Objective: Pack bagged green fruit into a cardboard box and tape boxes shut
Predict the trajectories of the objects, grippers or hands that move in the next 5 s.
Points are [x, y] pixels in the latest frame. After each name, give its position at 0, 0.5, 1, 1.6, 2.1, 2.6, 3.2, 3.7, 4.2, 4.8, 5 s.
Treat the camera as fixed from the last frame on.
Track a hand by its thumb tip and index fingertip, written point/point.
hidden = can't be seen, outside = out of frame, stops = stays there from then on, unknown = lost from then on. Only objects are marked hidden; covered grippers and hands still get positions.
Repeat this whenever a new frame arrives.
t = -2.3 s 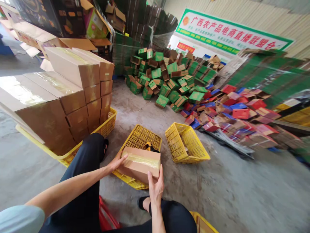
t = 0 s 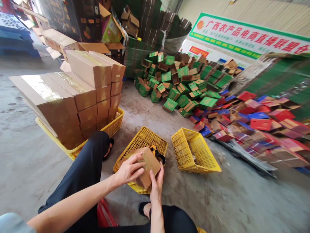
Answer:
small taped brown cardboard box: [144, 168] [144, 163] [145, 162] [145, 161] [145, 161] [145, 160] stops
left hand: [143, 171]/[146, 165] [146, 178]/[146, 155] [145, 175]/[148, 155] [146, 173]/[147, 154] [148, 174]/[150, 159] [148, 164]/[148, 151] [148, 166]/[149, 150] [145, 182]/[152, 164] [145, 178]/[150, 173] [139, 160]/[143, 151] [139, 162]/[142, 152]
right hand: [152, 170]/[160, 162] [152, 167]/[157, 161] [148, 168]/[158, 161] [149, 167]/[157, 161] [152, 167]/[157, 162] [152, 166]/[157, 161] [152, 165]/[157, 160] [152, 167]/[158, 161] [155, 168]/[155, 163] [151, 168]/[159, 161] [138, 170]/[149, 159]

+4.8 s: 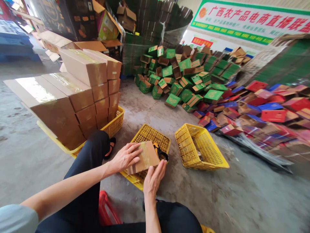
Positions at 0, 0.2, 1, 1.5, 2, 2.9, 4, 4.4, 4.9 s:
left hand: [138, 159]/[143, 150] [139, 161]/[142, 150] [139, 160]/[144, 153] [139, 160]/[143, 155] [143, 156]/[145, 148] [146, 164]/[148, 149] [153, 164]/[149, 149] [151, 167]/[148, 149] [144, 174]/[143, 155]
right hand: [152, 166]/[160, 159] [138, 169]/[149, 158] [134, 170]/[141, 160] [135, 168]/[149, 157] [135, 168]/[149, 158] [134, 169]/[149, 159] [134, 169]/[147, 159] [134, 170]/[147, 160] [133, 171]/[146, 160]

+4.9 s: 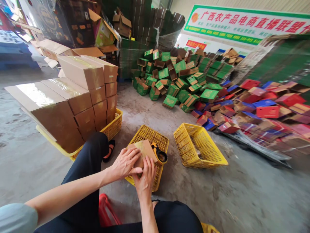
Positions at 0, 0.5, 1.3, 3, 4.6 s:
small taped brown cardboard box: [142, 157] [141, 157] [142, 156] [137, 155] [137, 165]
left hand: [142, 172]/[141, 154] [139, 161]/[138, 146] [140, 171]/[140, 153] [137, 144]/[138, 136] [123, 149]/[126, 148]
right hand: [132, 170]/[144, 158] [132, 167]/[144, 157] [133, 169]/[141, 159] [123, 178]/[133, 169] [147, 175]/[154, 172]

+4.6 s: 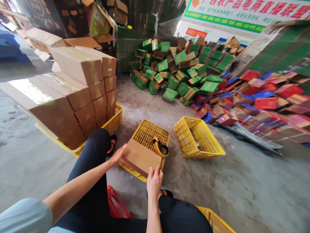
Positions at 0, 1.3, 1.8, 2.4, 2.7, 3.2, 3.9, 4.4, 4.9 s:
small taped brown cardboard box: [141, 159] [141, 160] [143, 159] [144, 160] [143, 160] [143, 160] [149, 160] [150, 156] [147, 151]
left hand: [126, 144]/[129, 144] [140, 164]/[145, 159] [129, 153]/[131, 146] [130, 154]/[132, 148] [132, 155]/[132, 146] [131, 147]/[129, 143] [134, 145]/[134, 152] [138, 143]/[142, 145] [139, 154]/[144, 145]
right hand: [151, 168]/[158, 165] [142, 165]/[144, 159] [142, 161]/[147, 157] [135, 158]/[137, 151] [154, 166]/[157, 161] [159, 168]/[159, 167] [159, 167]/[171, 160] [134, 158]/[149, 145] [148, 161]/[149, 152]

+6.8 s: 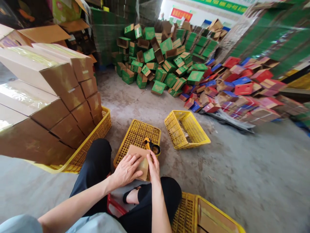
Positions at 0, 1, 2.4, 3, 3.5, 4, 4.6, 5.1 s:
small taped brown cardboard box: [138, 162] [137, 164] [136, 164] [126, 161] [136, 165] stops
left hand: [143, 174]/[144, 158] [141, 186]/[145, 160] [139, 180]/[142, 158] [122, 165]/[124, 147] [124, 161]/[122, 149] [126, 165]/[126, 154] [130, 166]/[134, 160] [122, 163]/[125, 154]

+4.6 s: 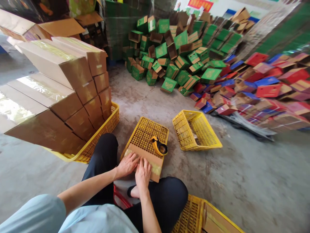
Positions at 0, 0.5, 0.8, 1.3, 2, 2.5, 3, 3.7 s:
left hand: [138, 163]/[142, 157] [130, 159]/[133, 151] [136, 173]/[137, 161] [134, 173]/[140, 165] [125, 167]/[129, 161] [138, 174]/[141, 167] [134, 169]/[137, 159] [133, 163]/[131, 150]
right hand: [140, 165]/[140, 157] [154, 170]/[159, 164] [145, 171]/[154, 166] [136, 174]/[137, 165] [154, 178]/[154, 173] [142, 170]/[141, 166] [135, 168]/[138, 160] [157, 169]/[159, 166]

